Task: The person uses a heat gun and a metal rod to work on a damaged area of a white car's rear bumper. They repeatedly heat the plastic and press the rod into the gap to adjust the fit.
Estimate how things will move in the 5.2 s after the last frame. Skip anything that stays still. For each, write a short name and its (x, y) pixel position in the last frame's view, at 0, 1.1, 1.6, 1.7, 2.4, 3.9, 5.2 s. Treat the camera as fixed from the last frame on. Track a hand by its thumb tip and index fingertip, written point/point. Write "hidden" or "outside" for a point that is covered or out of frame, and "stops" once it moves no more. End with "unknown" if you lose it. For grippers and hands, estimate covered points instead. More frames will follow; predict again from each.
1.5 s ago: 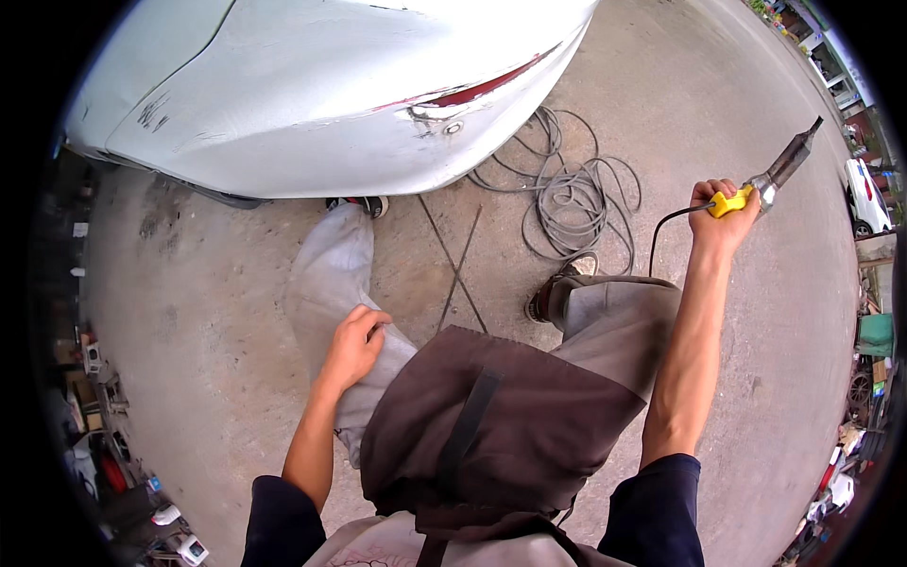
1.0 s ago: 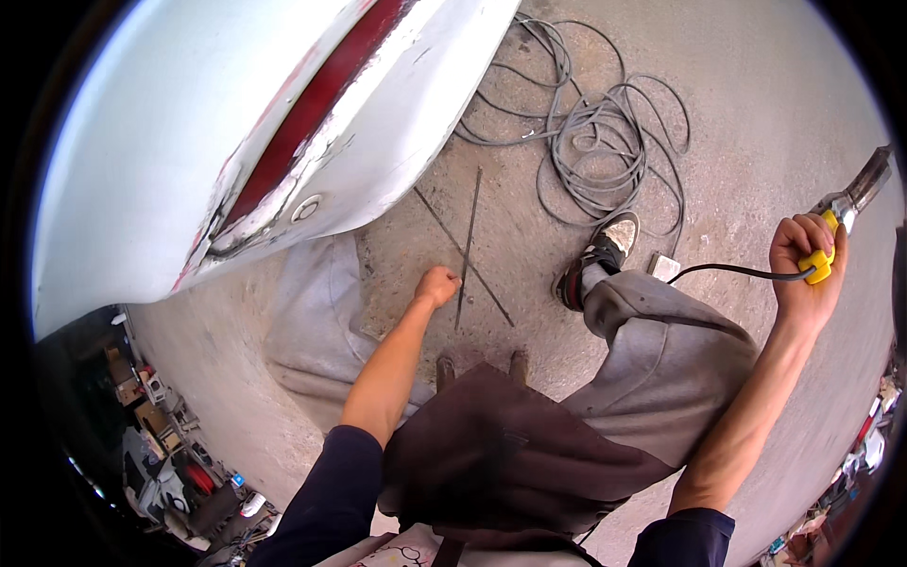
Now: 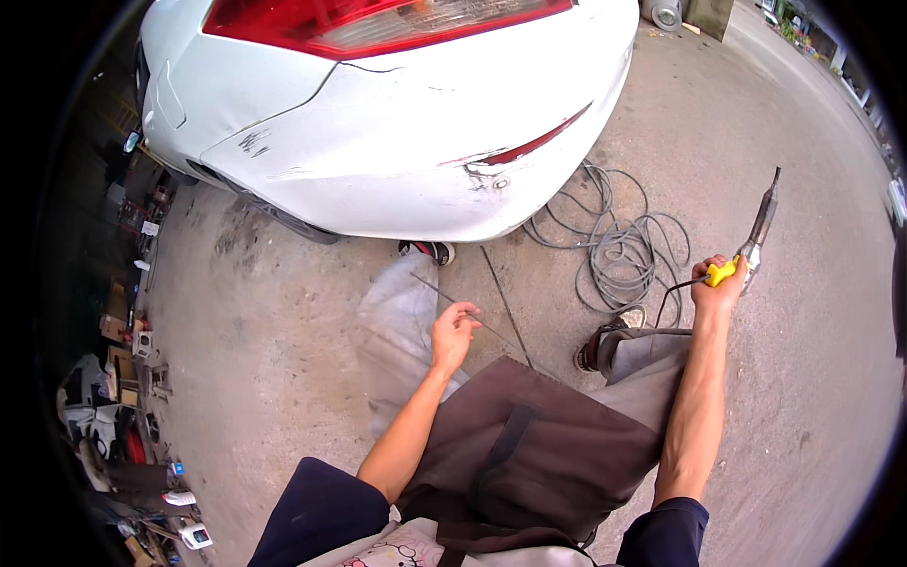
heat gun with yellow handle: (753, 247) (564, 209) (586, 237) (595, 224) (573, 188) (592, 219) (529, 209)
thin dark rod: (459, 306) (221, 252) (261, 133) (306, 97) (330, 58) (253, 239) (298, 278)
left hand: (464, 321)/(473, 307) (192, 261)/(222, 242) (271, 115)/(316, 139) (298, 98)/(336, 130) (349, 75)/(362, 110) (241, 169)/(265, 146) (297, 254)/(314, 245)
right hand: (744, 255)/(728, 259) (573, 277)/(574, 246) (592, 283)/(599, 266) (596, 280)/(600, 264) (571, 253)/(585, 247) (594, 301)/(614, 272) (555, 250)/(566, 238)

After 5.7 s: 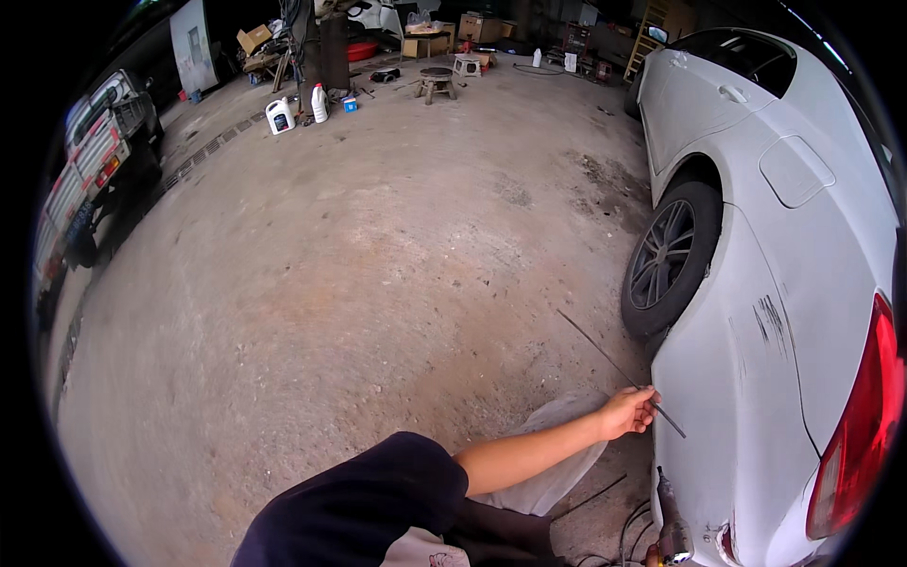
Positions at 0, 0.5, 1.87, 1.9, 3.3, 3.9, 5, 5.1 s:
heat gun with yellow handle: (672, 527) (703, 478) (598, 425) (598, 426) (604, 406) stops
thin dark rod: (624, 374) (582, 372) (462, 330) (460, 330) (436, 365) (354, 404) (650, 366) (600, 343)
left hand: (651, 387)/(655, 400) (601, 372)/(613, 383) (485, 339)/(504, 355) (485, 338)/(504, 354) (449, 363)/(461, 360) (423, 398)/(425, 399) (407, 144)/(413, 159) (443, 135)/(447, 148)
right hand: (657, 549)/(673, 540) (688, 504)/(703, 497) (590, 433)/(588, 443) (586, 438)/(588, 447) (567, 418)/(573, 404) (532, 439)/(538, 430) (642, 405)/(633, 416) (597, 381)/(585, 395)

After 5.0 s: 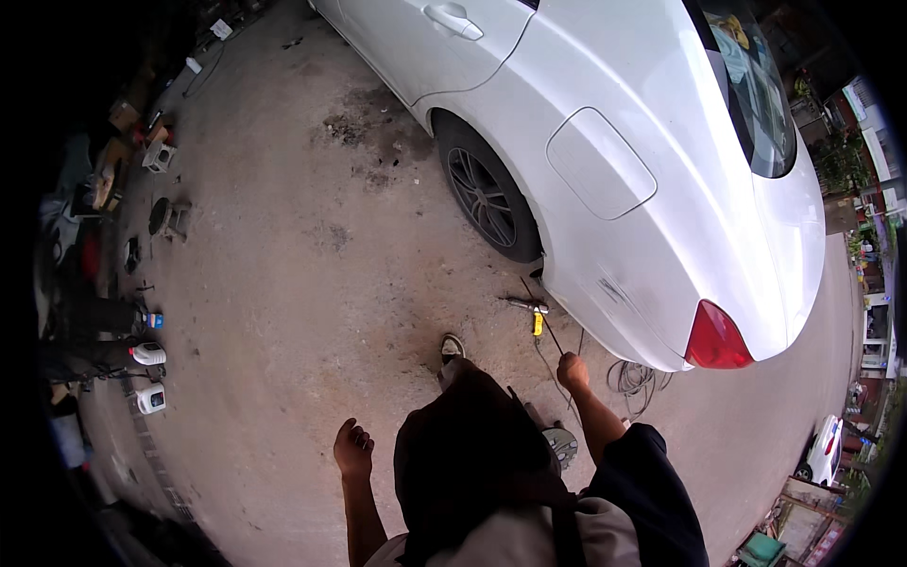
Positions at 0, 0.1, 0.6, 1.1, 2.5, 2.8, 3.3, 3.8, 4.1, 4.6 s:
thin dark rod: (547, 326) (512, 345) (529, 478) (468, 548) outside (690, 533) (752, 444) (740, 441) (777, 381) (813, 289)
left hand: (348, 427)/(354, 419) (346, 400)/(352, 395) (417, 320)/(415, 336) (361, 395)/(362, 393) (651, 516)/(647, 514) (592, 480)/(589, 481) (650, 464)/(645, 463) (777, 355)/(773, 356) (762, 345)/(759, 347) (745, 330)/(741, 334)
right hand: (561, 361)/(561, 362) (531, 374)/(531, 378) (505, 495)/(502, 496) (452, 554)/(446, 550) outside (683, 538)/(678, 540) (749, 453)/(744, 455) (731, 450)/(727, 452) (723, 425)/(722, 428) (807, 309)/(804, 309)

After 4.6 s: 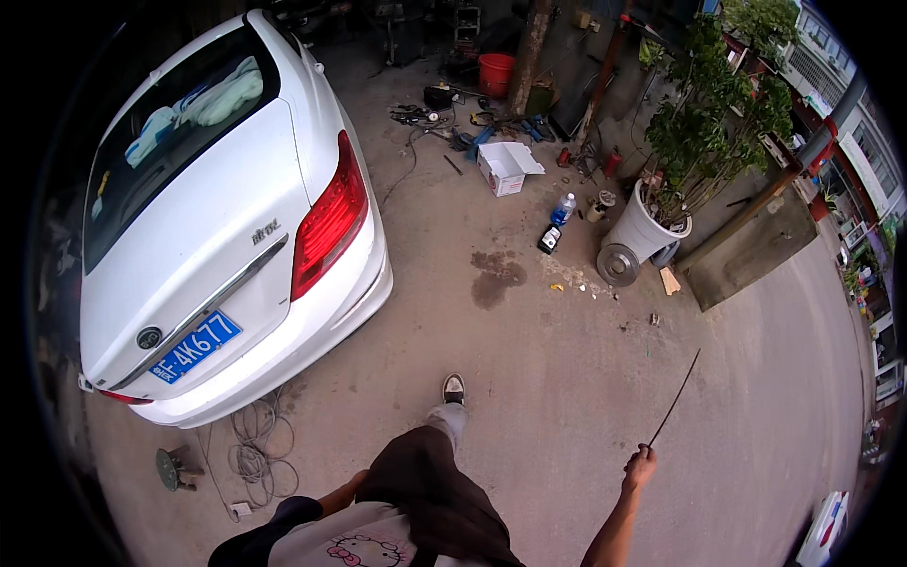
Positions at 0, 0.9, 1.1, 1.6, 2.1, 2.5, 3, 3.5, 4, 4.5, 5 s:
thin dark rod: (673, 404) (572, 291) (537, 150) (501, 203) (465, 143) (413, 74) (421, 110) (385, 52) (396, 55) (406, 64) hidden
left hand: (380, 468)/(380, 473) (428, 303)/(425, 308) (413, 283)/(415, 285) (396, 185)/(393, 187) (379, 145)/(380, 149) (364, 134)/(365, 136) (339, 99)/(339, 102) (391, 58)/(396, 56) (396, 60)/(395, 61) (404, 66)/(404, 66) (404, 63)/(403, 64)
right hand: (646, 452)/(639, 452) (586, 298)/(588, 301) (548, 173)/(545, 178) (510, 214)/(509, 218) (469, 151)/(469, 153) (416, 72)/(417, 76) (422, 110)/(422, 114) (395, 61)/(394, 64) (415, 81)/(412, 83) (417, 108)/(418, 110) (425, 116)/(428, 118)

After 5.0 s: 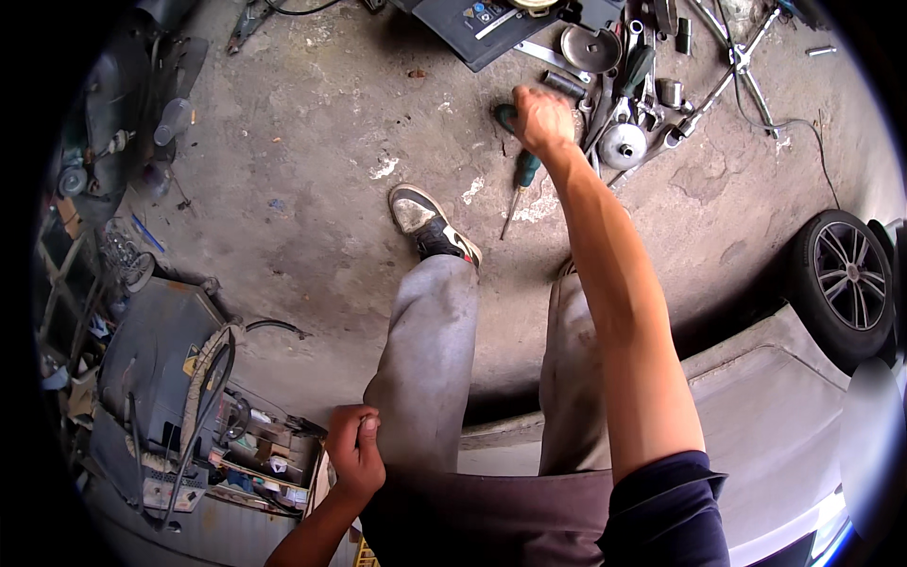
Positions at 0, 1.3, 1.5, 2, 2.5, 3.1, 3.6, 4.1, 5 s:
black cutting disc with green label: (513, 118) (820, 493) (862, 449) hidden hidden hidden hidden hidden hidden
left hand: (369, 417)/(372, 416) (850, 479)/(849, 461) unknown
right hand: (512, 121)/(520, 103) (842, 471)/(837, 463) unknown

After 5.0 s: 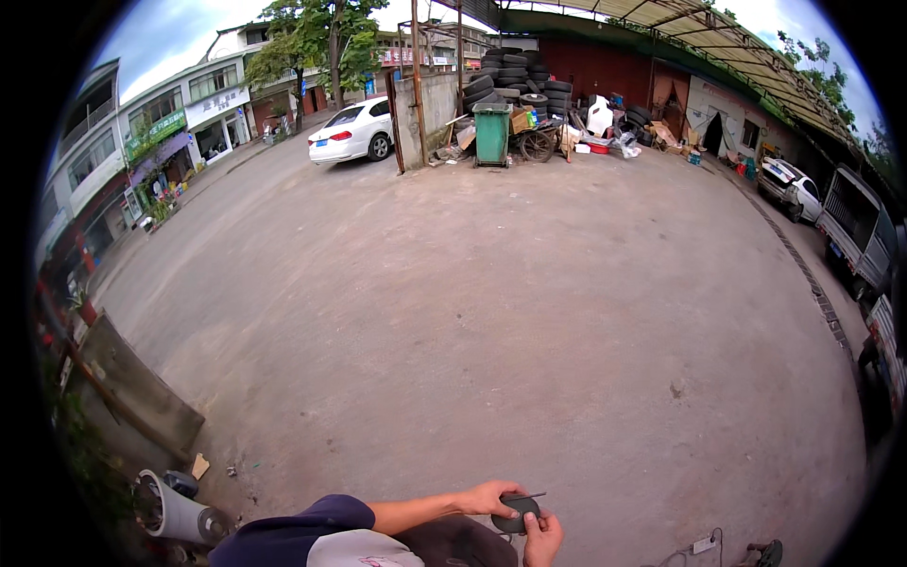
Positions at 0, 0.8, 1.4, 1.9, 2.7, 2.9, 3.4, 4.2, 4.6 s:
thin dark rod: (489, 500) (607, 429) (624, 409) (620, 417) (624, 416) (609, 415) (629, 429) (683, 458) (742, 455)
black cutting disc with green label: (516, 513) (629, 451) (646, 420) (641, 435) (660, 427) (647, 421) (665, 443) (703, 476) (744, 483)
left hand: (518, 517)/(529, 500) (633, 450)/(648, 438) (646, 421)/(657, 409) (642, 433)/(652, 420) (655, 430)/(665, 415) (644, 429)/(653, 412) (662, 446)/(674, 432) (697, 482)/(710, 473) (741, 484)/(748, 487)
right hand: (532, 516)/(530, 518) (629, 470)/(628, 469) (656, 431)/(656, 430) (643, 456)/(650, 449) (660, 455)/(674, 442) (647, 473)/(653, 458) (658, 498)/(670, 486) (668, 519)/(666, 514) (695, 522)/(692, 521)

